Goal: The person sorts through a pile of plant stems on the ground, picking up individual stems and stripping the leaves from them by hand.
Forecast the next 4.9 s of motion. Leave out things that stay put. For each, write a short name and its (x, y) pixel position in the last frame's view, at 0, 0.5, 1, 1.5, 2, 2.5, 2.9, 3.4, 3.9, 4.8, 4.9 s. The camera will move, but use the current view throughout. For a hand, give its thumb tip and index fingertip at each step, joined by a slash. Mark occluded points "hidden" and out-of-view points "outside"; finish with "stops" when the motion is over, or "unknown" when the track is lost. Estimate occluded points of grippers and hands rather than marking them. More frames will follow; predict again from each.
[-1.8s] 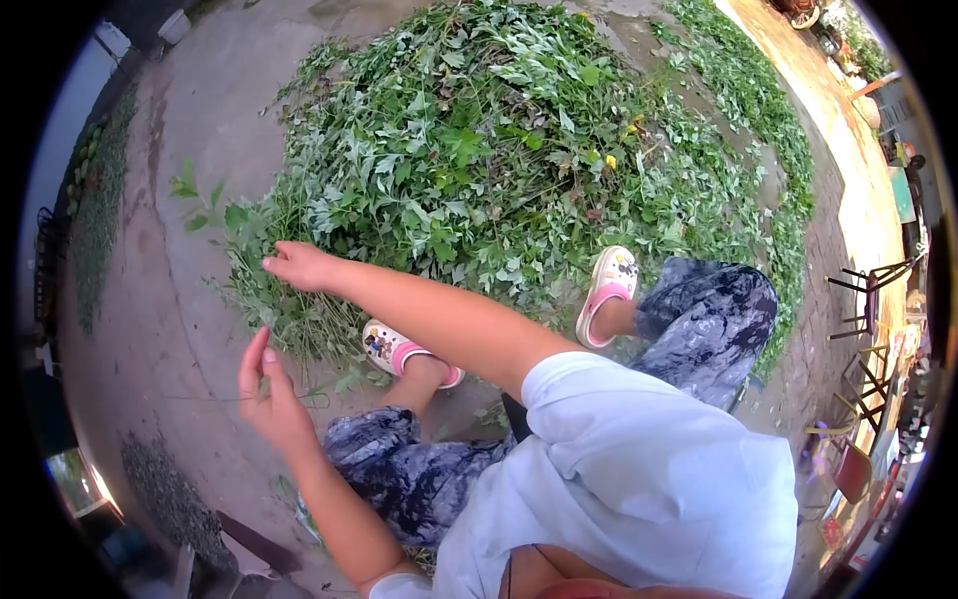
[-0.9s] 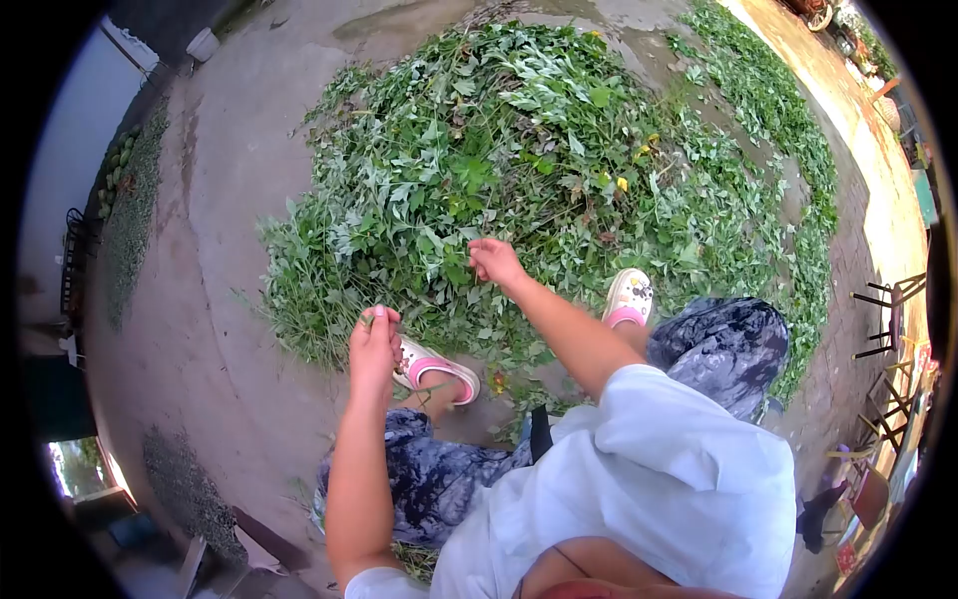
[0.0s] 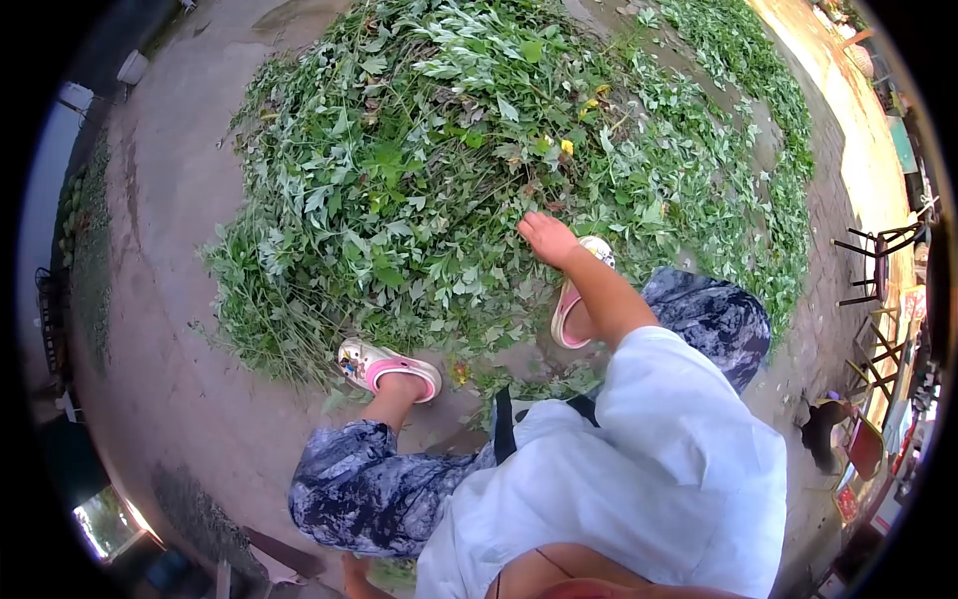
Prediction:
long stem with withered brown leaves: hidden hidden hidden hidden (504, 231) (457, 226) (348, 197) (227, 159) (229, 301) (431, 93) (466, 68)
bunch of silvery leafy stems: (482, 48) (482, 48) (482, 48) (482, 24) (369, 100) stops
broad-leaved weed sprig: hidden hidden hidden hidden hidden hidden hidden (347, 157) (300, 344) (290, 543) (347, 557)
left hand: (358, 549)/(348, 539) (250, 376)/(248, 356) (327, 310)/(330, 304) unknown
right hand: (531, 240)/(524, 232) (514, 140)/(554, 87) (543, 120)/(558, 66) (543, 73)/(544, 40) (384, 260)/(388, 197) (534, 222)/(547, 218) (443, 190)/(447, 186) (411, 209)/(419, 224) (407, 326)/(422, 338) (520, 219)/(509, 219) (536, 192)/(518, 189)

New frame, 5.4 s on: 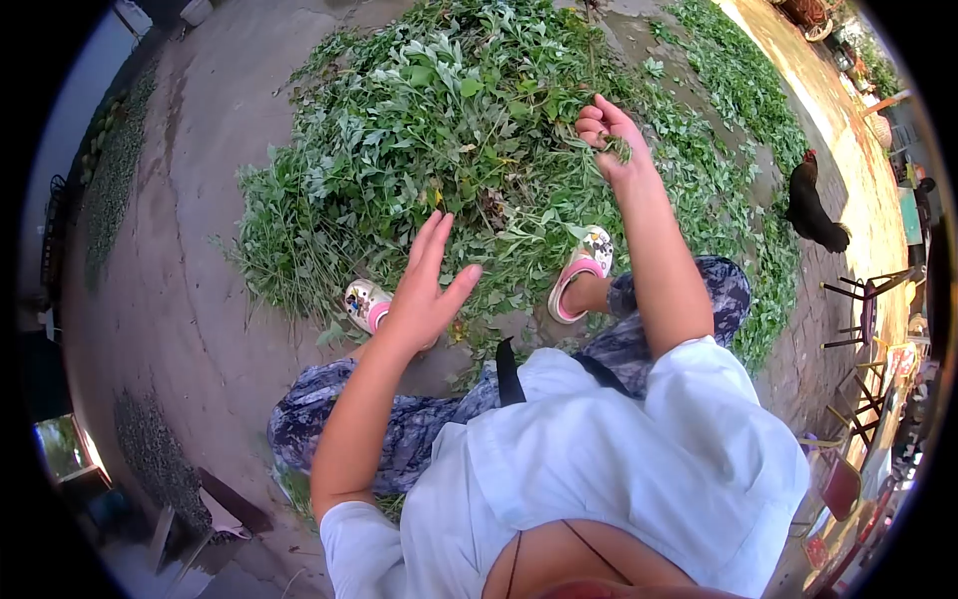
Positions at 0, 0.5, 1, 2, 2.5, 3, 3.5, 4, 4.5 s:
long stem with withered brown leaves: (593, 52) (620, 89) (604, 128) (575, 193) (468, 170) (446, 163) (389, 159) (272, 192) hidden
left hand: (479, 275)/(456, 223) (449, 263)/(448, 270) (470, 306)/(464, 289) (403, 417)/(397, 400) (404, 140)/(432, 148) (383, 103)/(408, 112) (245, 124)/(272, 112) unknown
right hand: (597, 95)/(596, 108) (619, 123)/(618, 133) (550, 233)/(545, 189) (591, 186)/(588, 174) (503, 215)/(484, 198) (483, 237)/(462, 207) (553, 278)/(516, 263) (689, 191)/(687, 188) (636, 198)/(633, 189)

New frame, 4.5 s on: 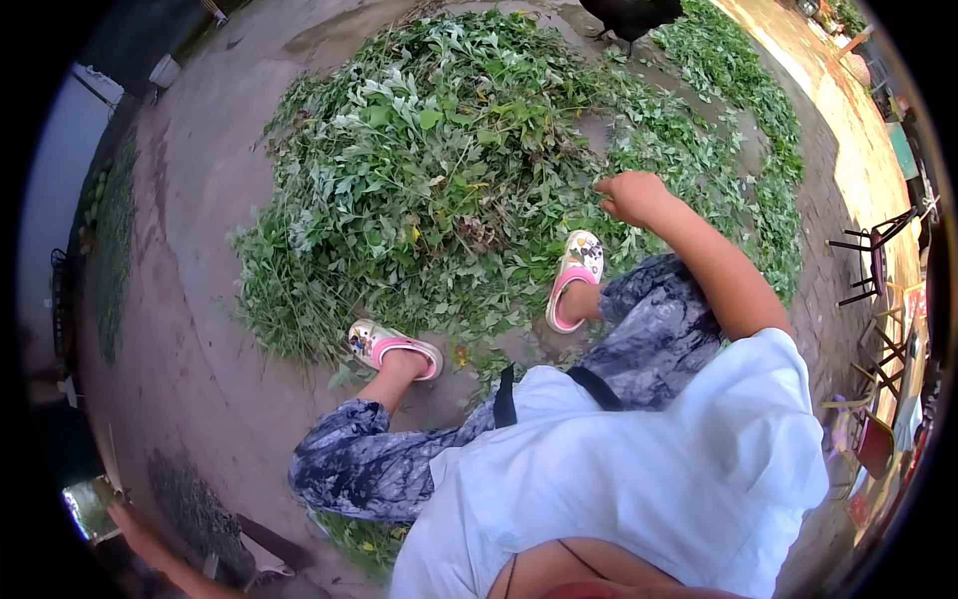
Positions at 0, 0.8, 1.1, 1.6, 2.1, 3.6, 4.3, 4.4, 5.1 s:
small yellow-green leaf sprig: hidden (470, 196) (406, 243) (282, 255) hidden hidden hidden hidden hidden
slender leafy stem: hidden hidden hidden (446, 164) (446, 164) (385, 212) (431, 195) (424, 196) (386, 197)
left hand: (126, 509)/(113, 500) (371, 549)/(364, 542) (249, 369)/(249, 355) (310, 250)/(326, 254) (297, 246)/(314, 253) (356, 253)/(365, 257) (350, 251)/(358, 259) (342, 250)/(352, 257) (349, 260)/(359, 270)
right hand: (607, 204)/(605, 195) (474, 192)/(470, 189) (404, 233)/(398, 236) (422, 201)/(422, 195) (406, 223)/(412, 221) (382, 217)/(369, 238) (407, 213)/(405, 230) (403, 218)/(404, 230) (371, 261)/(363, 250)

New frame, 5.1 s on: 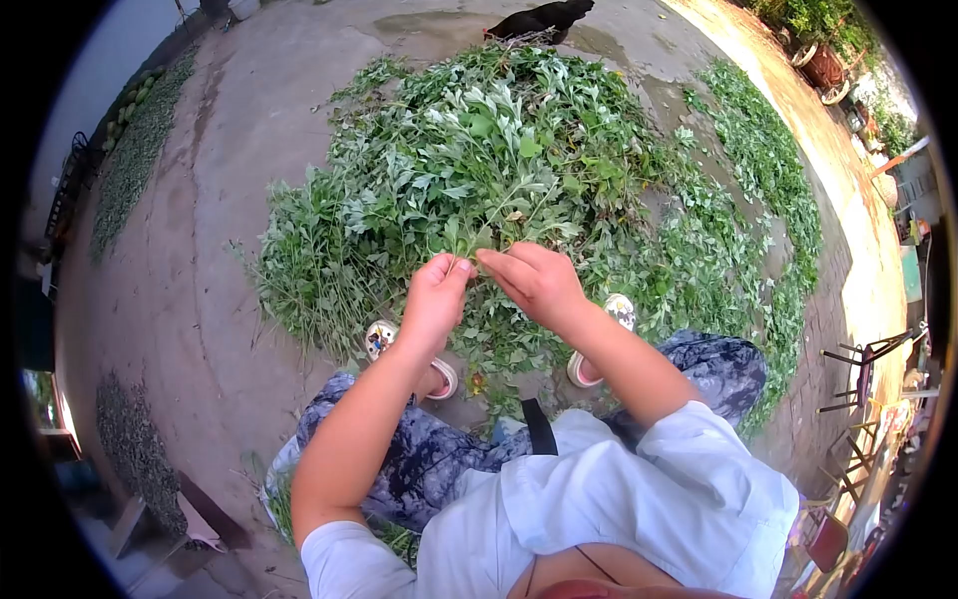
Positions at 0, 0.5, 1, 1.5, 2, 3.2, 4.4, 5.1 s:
slender leafy stem: (506, 210) (502, 234) (507, 226) (523, 259) (504, 300) (384, 238) (378, 254) hidden
thin stem with silvery leaves: hidden hidden hidden hidden hidden hidden (504, 199) (480, 200)
left hand: (464, 258)/(469, 271) (454, 272)/(461, 283) (478, 278)/(478, 286) (488, 300)/(488, 308) (488, 310)/(490, 319) (389, 263)/(395, 273) (404, 258)/(393, 288) (448, 262)/(462, 269)
right hand: (499, 267)/(494, 254) (560, 272)/(552, 260) (513, 306)/(500, 291) (525, 312)/(518, 296) (552, 276)/(552, 274) (545, 254)/(547, 247) (498, 249)/(508, 250) (497, 274)/(483, 283)

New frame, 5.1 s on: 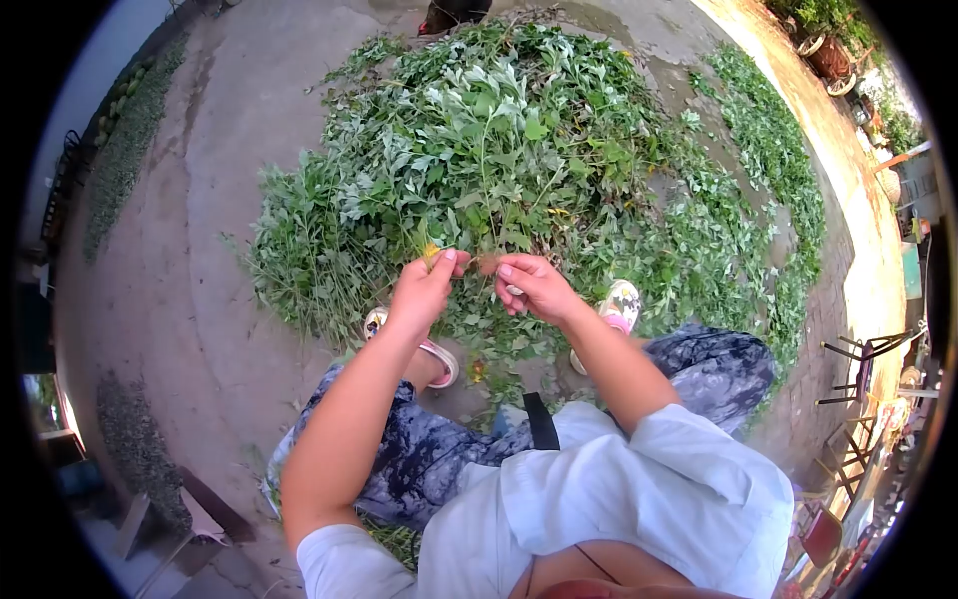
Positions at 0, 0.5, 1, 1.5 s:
thin stem with silvery leaves: (485, 187) (487, 196) (491, 248) (466, 250)
left hand: (451, 252)/(466, 259) (478, 265)/(478, 270) (491, 323)/(491, 321) (473, 310)/(474, 310)
right hand: (502, 266)/(487, 274) (530, 272)/(521, 257) (542, 297)/(533, 291) (558, 235)/(555, 234)

